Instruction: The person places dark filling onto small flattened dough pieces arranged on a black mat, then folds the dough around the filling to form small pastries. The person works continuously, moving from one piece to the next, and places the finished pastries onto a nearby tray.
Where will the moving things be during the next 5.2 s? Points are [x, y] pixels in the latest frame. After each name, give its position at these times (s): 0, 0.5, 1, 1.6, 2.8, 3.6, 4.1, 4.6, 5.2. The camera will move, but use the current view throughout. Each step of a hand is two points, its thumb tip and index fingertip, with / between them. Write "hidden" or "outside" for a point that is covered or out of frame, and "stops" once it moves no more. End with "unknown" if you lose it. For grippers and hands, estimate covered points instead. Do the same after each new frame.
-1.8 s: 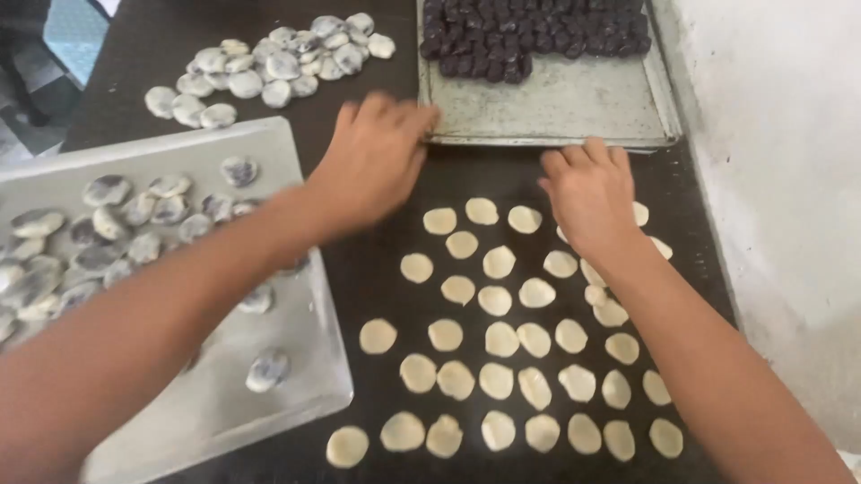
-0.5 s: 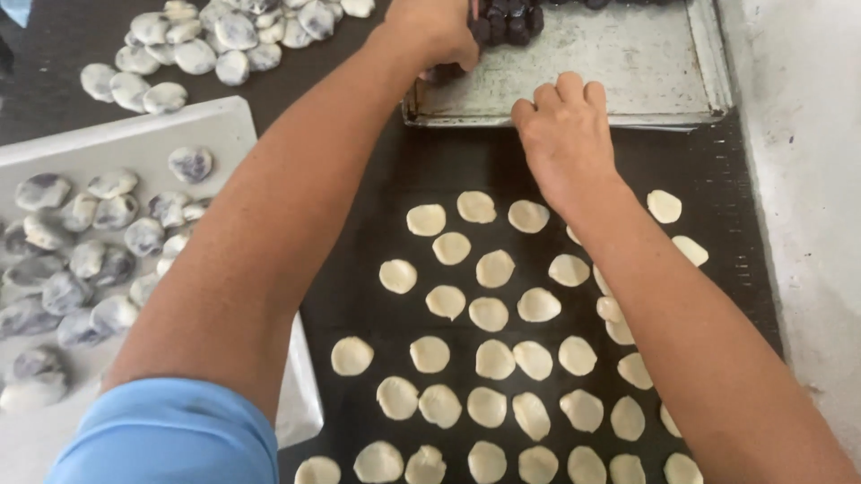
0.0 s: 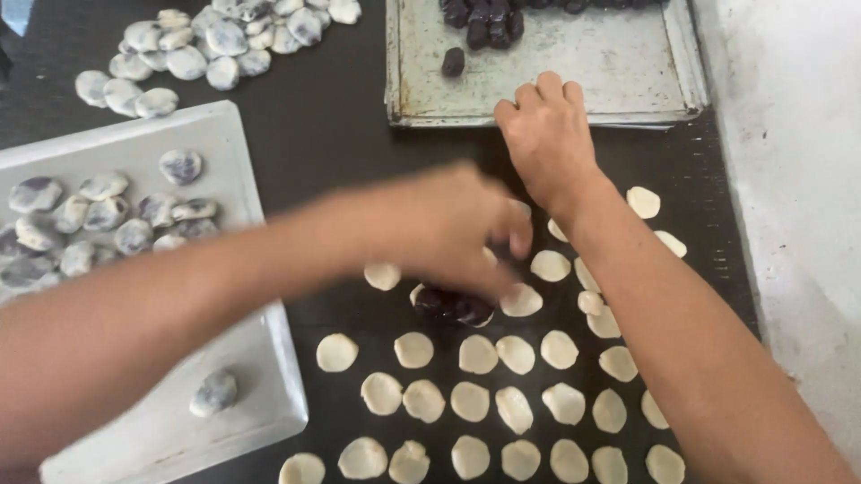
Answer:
clump of dark filling pieces: [453, 304] [456, 268] stops
handful of dark filling pieces: [484, 20] [484, 20] [477, 32] [502, 102] outside outside stops
right hand: [541, 128]/[523, 131] [523, 119]/[522, 134] [548, 117]/[530, 139] [501, 116]/[504, 111] [386, 468]/[389, 419] [363, 436]/[370, 436] [438, 416]/[447, 392] [469, 431]/[458, 415] outside

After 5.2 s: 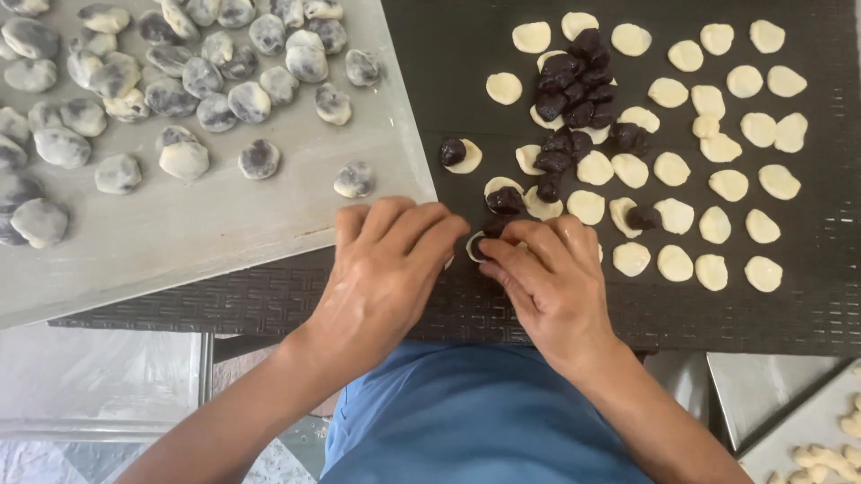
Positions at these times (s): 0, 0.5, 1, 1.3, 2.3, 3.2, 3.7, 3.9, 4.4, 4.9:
left hand: [442, 240]/[461, 231] [474, 240]/[478, 262] [569, 203]/[544, 169] [543, 187]/[551, 168] [553, 163]/[532, 159] [582, 174]/[602, 174] [536, 141]/[532, 139] [492, 72]/[495, 84] [546, 107]/[552, 82] [510, 41]/[525, 48]
right hand: [485, 255]/[484, 244] [527, 229]/[524, 219] [598, 163]/[582, 142] [594, 153]/[598, 135] [622, 134]/[611, 131] [678, 163]/[668, 141] [635, 231]/[638, 224] [603, 241]/[593, 228] [585, 99]/[596, 67] [619, 98]/[629, 75]

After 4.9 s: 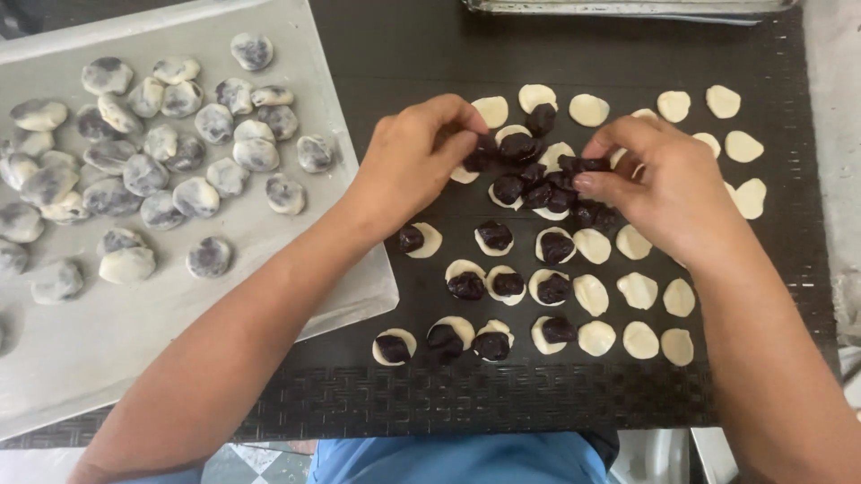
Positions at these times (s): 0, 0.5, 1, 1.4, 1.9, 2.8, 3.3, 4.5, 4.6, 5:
dark filling ball: [581, 165] [595, 155] [597, 113] [574, 103] stops
left hand: [464, 137]/[481, 141] [562, 175]/[567, 132] [562, 158]/[559, 144] [531, 99]/[534, 86] [519, 124]/[546, 121] [521, 138]/[542, 135] [467, 142]/[471, 117] [523, 202]/[530, 187] [529, 206]/[535, 195] [624, 251]/[650, 251]
right hand: [579, 184]/[589, 161] [599, 151]/[588, 131] [599, 108]/[596, 95] [549, 174]/[555, 149] [628, 113]/[640, 89] [586, 153]/[562, 135] [533, 148]/[527, 139] [552, 197]/[568, 183] [604, 186]/[613, 175] [708, 284]/[718, 277]

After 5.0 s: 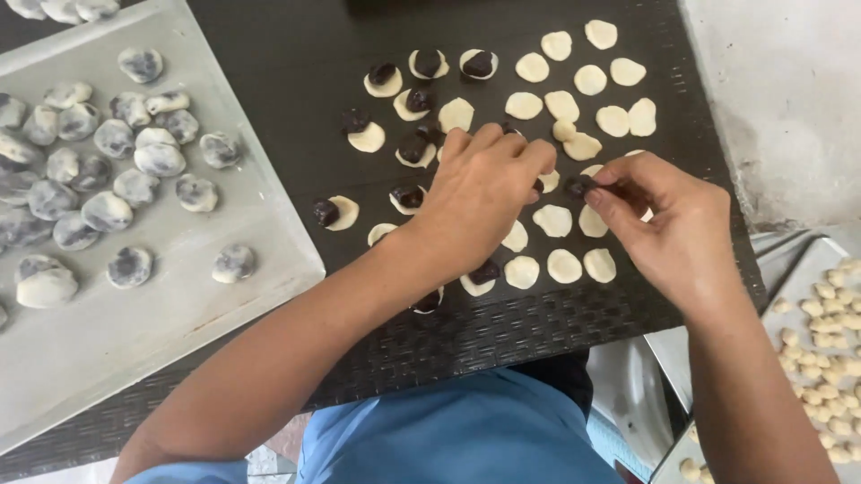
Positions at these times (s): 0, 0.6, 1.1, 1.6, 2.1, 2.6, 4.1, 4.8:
left hand: [517, 183]/[535, 175] [516, 214]/[509, 239] [471, 138]/[463, 138] [481, 152]/[484, 138] [403, 134]/[451, 113] [403, 133]/[397, 141] [360, 266]/[369, 257] [346, 309]/[357, 293]
right hand: [594, 195]/[601, 187] [565, 214]/[561, 205] [531, 248]/[524, 246] [535, 152]/[539, 138] [544, 139]/[547, 137] [433, 137]/[420, 117] [539, 177]/[543, 164] [514, 287]/[521, 275]

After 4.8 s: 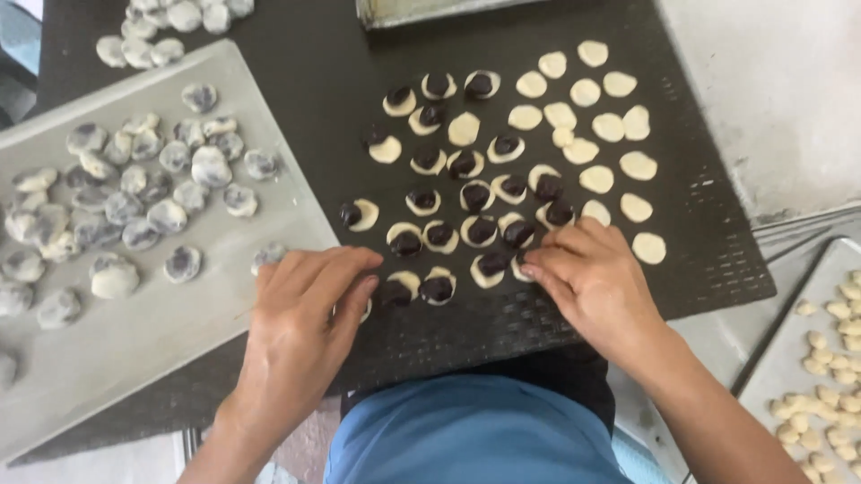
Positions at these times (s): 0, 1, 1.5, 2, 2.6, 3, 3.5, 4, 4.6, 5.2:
handful of dark filling pieces: hidden hidden hidden outside outside outside outside [583, 156] [558, 156] [558, 156]
right hand: [518, 271]/[525, 261] [711, 260]/[732, 233] [657, 250]/[689, 233] [663, 179]/[672, 156] [542, 51]/[541, 58] outside outside [612, 125]/[605, 100] [594, 141]/[589, 136] [604, 247]/[613, 238]

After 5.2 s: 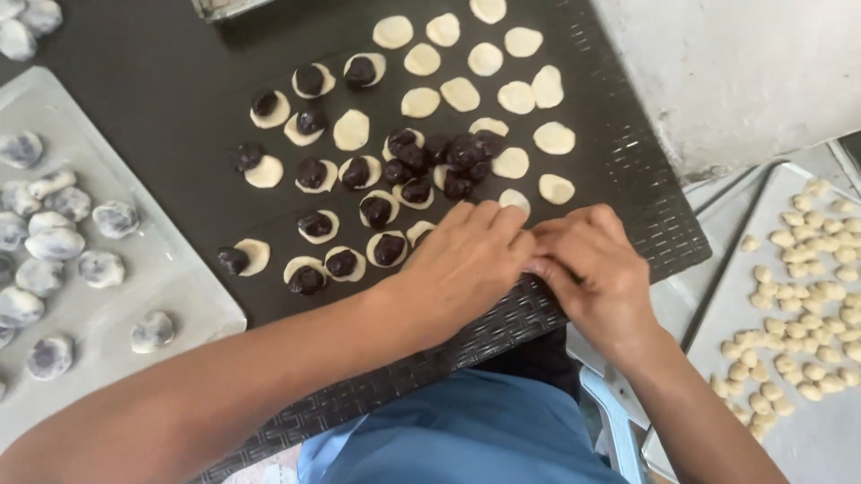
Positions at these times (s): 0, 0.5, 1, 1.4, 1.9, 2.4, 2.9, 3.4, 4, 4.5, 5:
dark filling ball: hidden hidden [579, 153] [573, 230] stops
left hand: [512, 255]/[509, 252] [474, 172]/[464, 138] [514, 179]/[511, 167] [533, 179]/[530, 179] [468, 96]/[480, 78] [458, 163]/[465, 146] [454, 158]/[450, 143] [451, 163]/[441, 136] [443, 162]/[445, 141] [450, 157]/[437, 147] [447, 63]/[428, 71]
right hand: [520, 261]/[528, 251] [490, 156]/[493, 131] [598, 155]/[587, 145] [567, 222]/[575, 189] [564, 189]/[568, 173] [516, 141]/[516, 124] [476, 179]/[479, 153] [501, 163]/[491, 137] [494, 137]/[493, 109] [508, 99]/[514, 82] [442, 98]/[432, 54]

